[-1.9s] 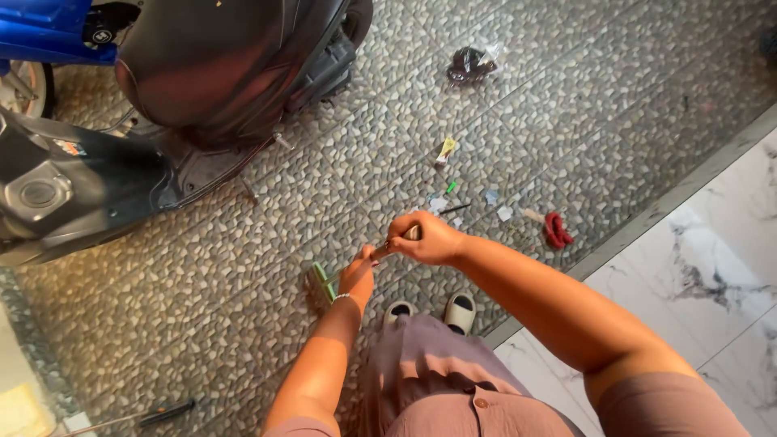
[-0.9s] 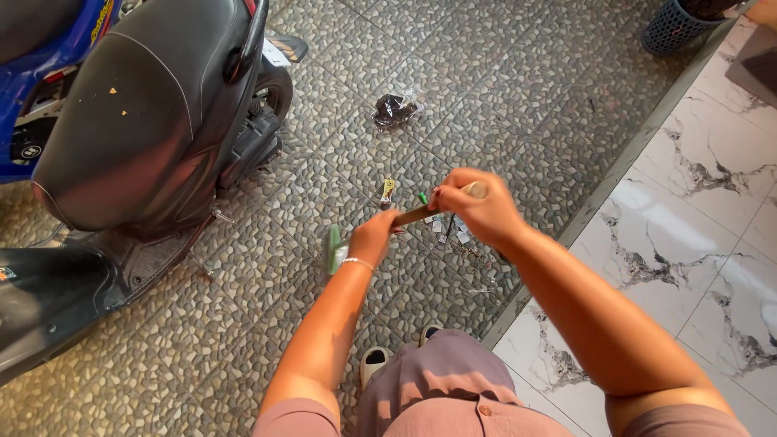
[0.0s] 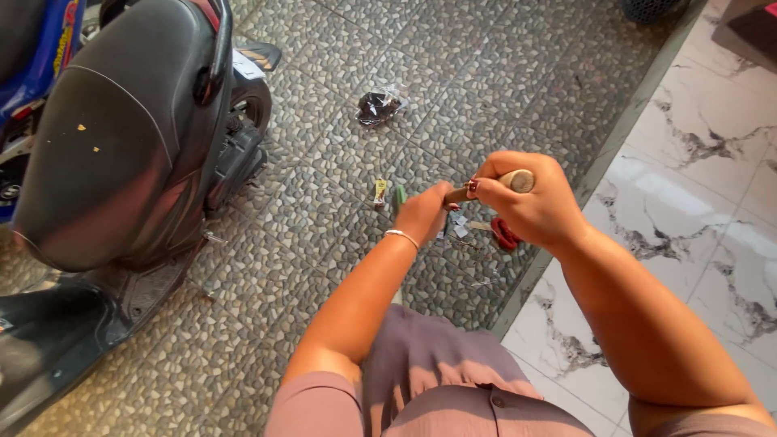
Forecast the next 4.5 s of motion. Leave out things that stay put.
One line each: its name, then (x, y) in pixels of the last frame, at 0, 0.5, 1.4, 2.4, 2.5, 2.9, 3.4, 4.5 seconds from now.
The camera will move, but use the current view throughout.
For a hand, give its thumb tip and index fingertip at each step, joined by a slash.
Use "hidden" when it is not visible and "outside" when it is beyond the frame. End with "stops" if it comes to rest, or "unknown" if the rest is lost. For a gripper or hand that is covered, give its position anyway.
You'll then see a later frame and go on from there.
green broom with wooden handle: (447, 198) (334, 216) (351, 167) (406, 167) (426, 154) (392, 190) (480, 179) (481, 148)
left hand: (448, 200)/(452, 197) (347, 221)/(347, 222) (363, 179)/(365, 173) (419, 173)/(420, 164) (417, 170)/(422, 162) (392, 197)/(397, 195) (470, 194)/(476, 189) (468, 165)/(473, 165)
right hand: (479, 185)/(481, 194) (356, 225)/(362, 230) (367, 130)/(372, 143) (398, 161)/(405, 162) (427, 142)/(432, 150) (442, 158)/(447, 166) (512, 162)/(519, 168) (515, 137)/(527, 144)

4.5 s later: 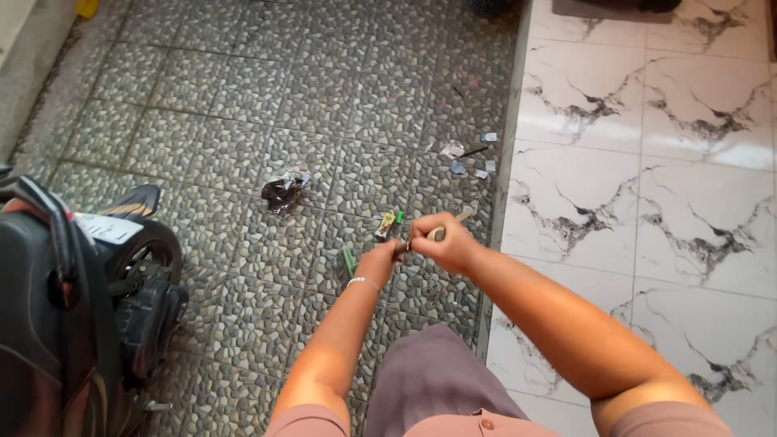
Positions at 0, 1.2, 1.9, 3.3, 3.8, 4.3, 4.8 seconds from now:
green broom with wooden handle: (396, 249) (245, 245) (302, 144) (367, 57) (346, 100) (363, 34) outside
crumpled clear and dark plastic bag: (285, 191) (285, 191) (355, 134) outside stops
left hand: (396, 256)/(401, 253) (264, 251)/(268, 247) (323, 159)/(330, 151) (374, 90)/(385, 69) (352, 128)/(356, 123) (378, 62)/(384, 58) (353, 34)/(360, 28)
right hand: (414, 246)/(428, 249) (250, 249)/(256, 251) (274, 130)/(286, 131) (361, 15)/(370, 27) (358, 50)/(367, 61) outside/(358, 4) outside

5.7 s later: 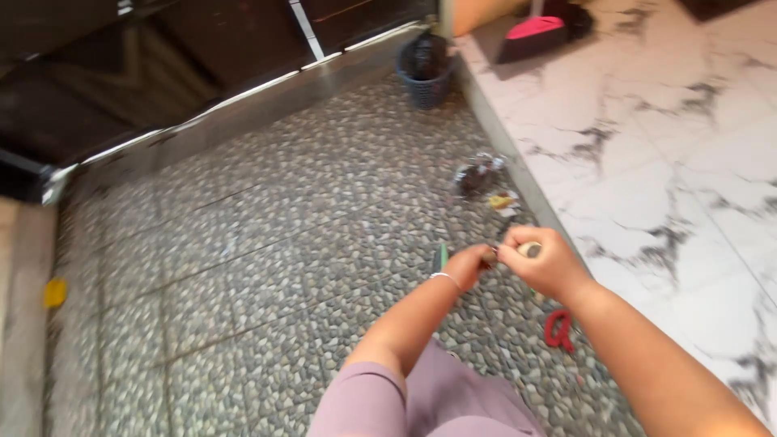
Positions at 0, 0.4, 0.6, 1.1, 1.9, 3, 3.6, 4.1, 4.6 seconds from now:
green broom with wooden handle: (486, 257) (489, 278) (531, 300) (574, 361) (548, 303) (488, 279) (508, 258) (498, 169) (502, 167)
yellow wrapper: (500, 202) (500, 202) (500, 202) (500, 202) (500, 202) (500, 202) (500, 202) (500, 202) (496, 180)
red fabric loop: (559, 330) (559, 330) (559, 330) (559, 330) (581, 304) hidden (494, 212) (490, 204) (491, 183)
left hand: (489, 247)/(495, 252) (499, 288)/(502, 282) (538, 311)/(541, 311) (565, 338)/(558, 340) (581, 308)/(563, 309) (496, 291)/(473, 288) (504, 247)/(490, 248) (501, 160)/(496, 165) (524, 139)/(510, 144)
right hand: (501, 250)/(509, 259) (582, 261)/(567, 246) (565, 339)/(570, 321) (553, 354)/(557, 349) (527, 314)/(534, 299) (476, 281)/(474, 269) (494, 263)/(495, 253) (487, 180)/(483, 181) (497, 181)/(499, 180)

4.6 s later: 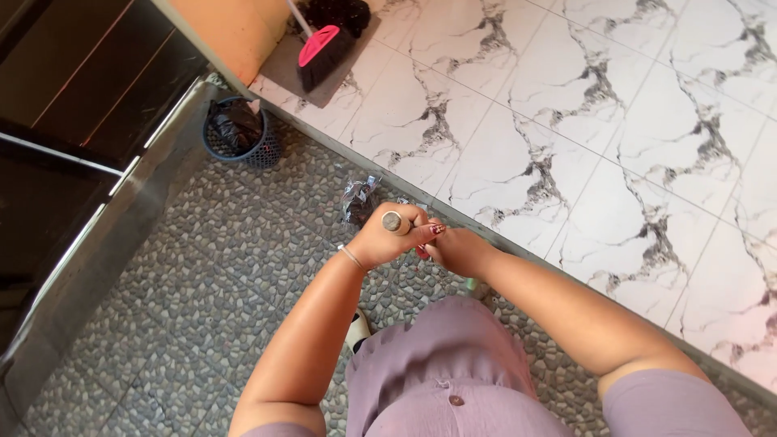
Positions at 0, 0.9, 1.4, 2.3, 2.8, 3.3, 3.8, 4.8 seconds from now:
green broom with wooden handle: (427, 248) (367, 205) (385, 224) (324, 159) (364, 220) (286, 143) (298, 148) (240, 137)
yellow wrapper: (399, 226) (385, 186) (326, 132) stops
red fabric loop: (420, 235) (401, 190) (370, 181) (370, 181) (370, 181) (334, 135) hidden hidden
left hand: (435, 229)/(424, 240) (360, 207)/(358, 213) (374, 203)/(365, 209) (314, 154)/(299, 159) (353, 204)/(341, 209) (263, 146)/(256, 148) (276, 123)/(272, 130) (219, 124)/(206, 127)
right hand: (429, 248)/(430, 243) (367, 213)/(361, 211) (382, 226)/(388, 222) (337, 172)/(337, 154) (362, 223)/(365, 212) (289, 156)/(285, 152) (309, 155)/(315, 149) (259, 150)/(259, 139)

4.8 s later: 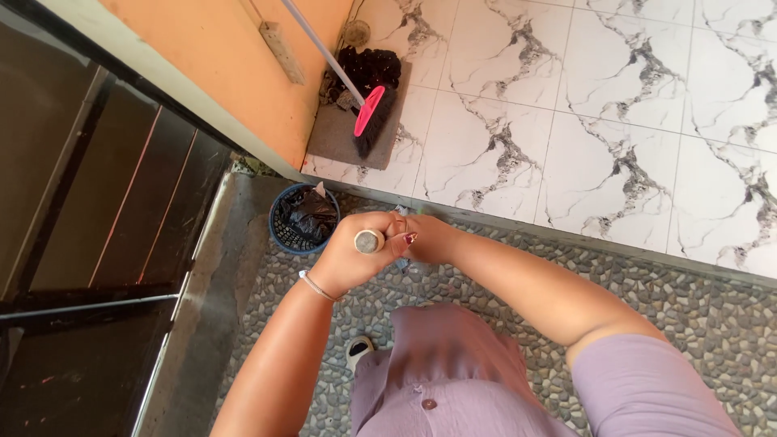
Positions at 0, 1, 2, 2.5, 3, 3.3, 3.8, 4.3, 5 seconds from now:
green broom with wooden handle: (395, 242) (359, 258) (514, 345) outside outside outside outside outside outside
left hand: (407, 241)/(392, 247) (351, 259)/(339, 263) (452, 323)/(484, 294) outside outside outside outside outside outside
right hand: (391, 246)/(387, 234) (359, 249)/(361, 241) (498, 334)/(511, 327) outside outside outside outside outside outside

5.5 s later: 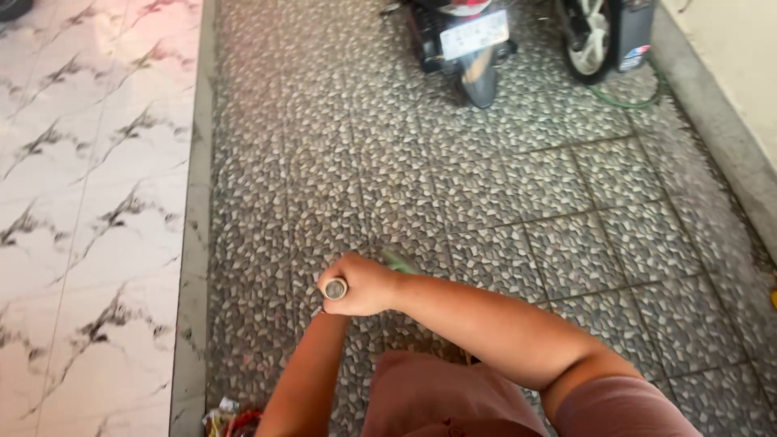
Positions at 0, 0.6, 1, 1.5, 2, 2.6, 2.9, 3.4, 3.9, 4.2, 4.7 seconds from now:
green broom with wooden handle: (358, 279) (415, 313) (498, 301) (589, 262) (640, 160) (628, 38) outside outside outside outside outside
left hand: (328, 303)/(343, 301) (424, 318)/(424, 303) (473, 308)/(478, 302) (550, 276)/(555, 266) (593, 183)/(603, 181) (590, 82)/(592, 80) (580, 29)/(584, 24) outside outside outside outside
right hand: (328, 301)/(336, 297) (423, 319)/(436, 311) (574, 313)/(588, 313) (695, 247)/(707, 259) (711, 116)/(729, 125) outside outside outside outside outside outside

